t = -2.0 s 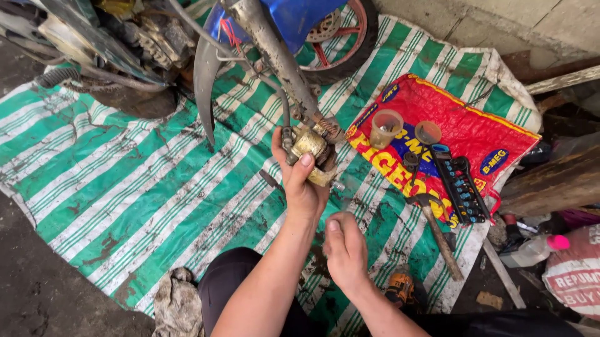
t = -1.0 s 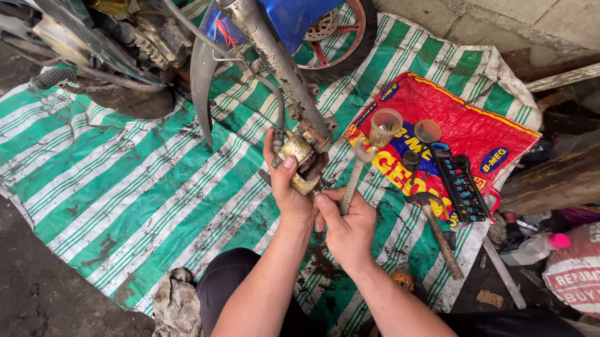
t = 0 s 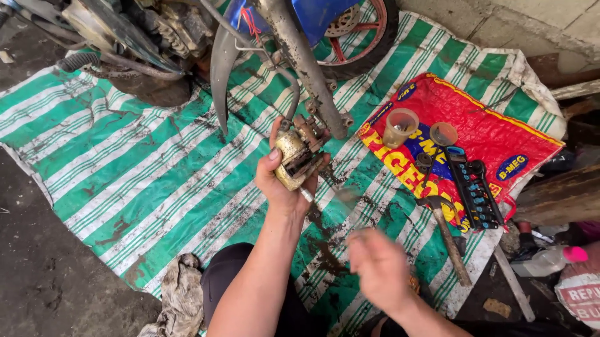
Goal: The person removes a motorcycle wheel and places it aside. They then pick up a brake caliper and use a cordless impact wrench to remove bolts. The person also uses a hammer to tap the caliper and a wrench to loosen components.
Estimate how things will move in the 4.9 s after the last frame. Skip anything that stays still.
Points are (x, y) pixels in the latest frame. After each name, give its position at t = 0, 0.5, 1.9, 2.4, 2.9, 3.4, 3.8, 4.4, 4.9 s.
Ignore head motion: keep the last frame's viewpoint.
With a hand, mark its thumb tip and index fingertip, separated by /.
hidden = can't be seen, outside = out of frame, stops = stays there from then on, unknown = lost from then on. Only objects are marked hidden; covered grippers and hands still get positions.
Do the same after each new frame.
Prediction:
silver combination wrench: (356, 220) (340, 228) (346, 227) (340, 178) (372, 184) (345, 230) (342, 222) (340, 222) (340, 228)
left hand: (274, 152)/(279, 114) (277, 154)/(282, 115) (278, 152)/(282, 117) (276, 141)/(280, 116) (279, 144)/(281, 118) (265, 139)/(280, 115) (266, 138)/(277, 112) stops
right hand: (361, 241)/(353, 239) (355, 247)/(346, 239) (351, 253)/(342, 246) (314, 206)/(324, 194) (351, 209)/(342, 200) (363, 256)/(347, 232) (363, 239)/(345, 222) (362, 244)/(345, 228) (363, 243)/(339, 243)

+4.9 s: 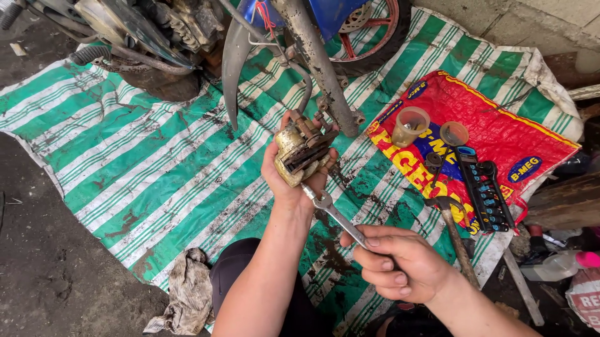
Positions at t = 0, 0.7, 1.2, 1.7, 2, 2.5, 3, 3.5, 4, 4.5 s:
gold brake caliper: (301, 149) (296, 148) (288, 144) (291, 142) (300, 147) (311, 150) (318, 148) (323, 148) (324, 150) (317, 157)
silver combination wrench: (348, 227) (387, 215) (365, 213) (379, 214) (357, 197) (362, 199) (376, 195) (381, 201) (467, 216) (409, 220)
left hand: (279, 138)/(288, 109) (273, 140)/(286, 113) (271, 139)/(282, 113) (274, 134)/(284, 111) (278, 139)/(296, 116) (280, 142)/(292, 117) (286, 140)/(292, 118) (292, 139)/(293, 115) (296, 141)/(295, 116) (292, 145)/(293, 119)
right hand: (370, 243)/(346, 242) (373, 232)/(366, 239) (348, 229)/(339, 227) (355, 228)/(350, 221) (320, 209)/(325, 188) (323, 194)/(332, 188) (334, 197)/(340, 193) (377, 228)/(368, 202) (415, 230)/(402, 221) (394, 232)/(387, 217)

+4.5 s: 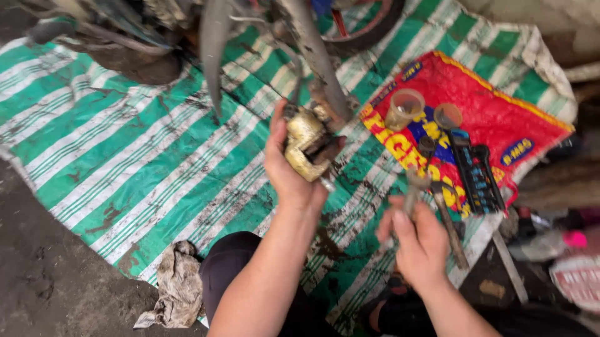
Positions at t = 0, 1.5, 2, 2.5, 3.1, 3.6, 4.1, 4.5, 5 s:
gold brake caliper: (310, 141) (301, 132) (297, 129) (291, 129) (292, 133) (293, 130) stops
silver combination wrench: (408, 204) (431, 218) hidden hidden hidden hidden hidden hidden hidden
orange cordless impact wrench: hidden (394, 262) (441, 215) (418, 251) (402, 253) (405, 247) (397, 244) stops
left hand: (282, 129)/(283, 100) (320, 149)/(263, 87) (304, 155)/(269, 87) (267, 148)/(287, 97) (267, 155)/(276, 96) (292, 163)/(268, 97) (299, 165)/(267, 96) (303, 167)/(273, 97) (305, 169)/(270, 96)
right hand: (392, 216)/(385, 201) (404, 286)/(411, 261) (419, 215)/(429, 215) (392, 266)/(389, 232) (372, 276)/(364, 250) (380, 270)/(363, 245) (401, 255)/(349, 240) (400, 272)/(349, 245) (381, 256)/(350, 228)

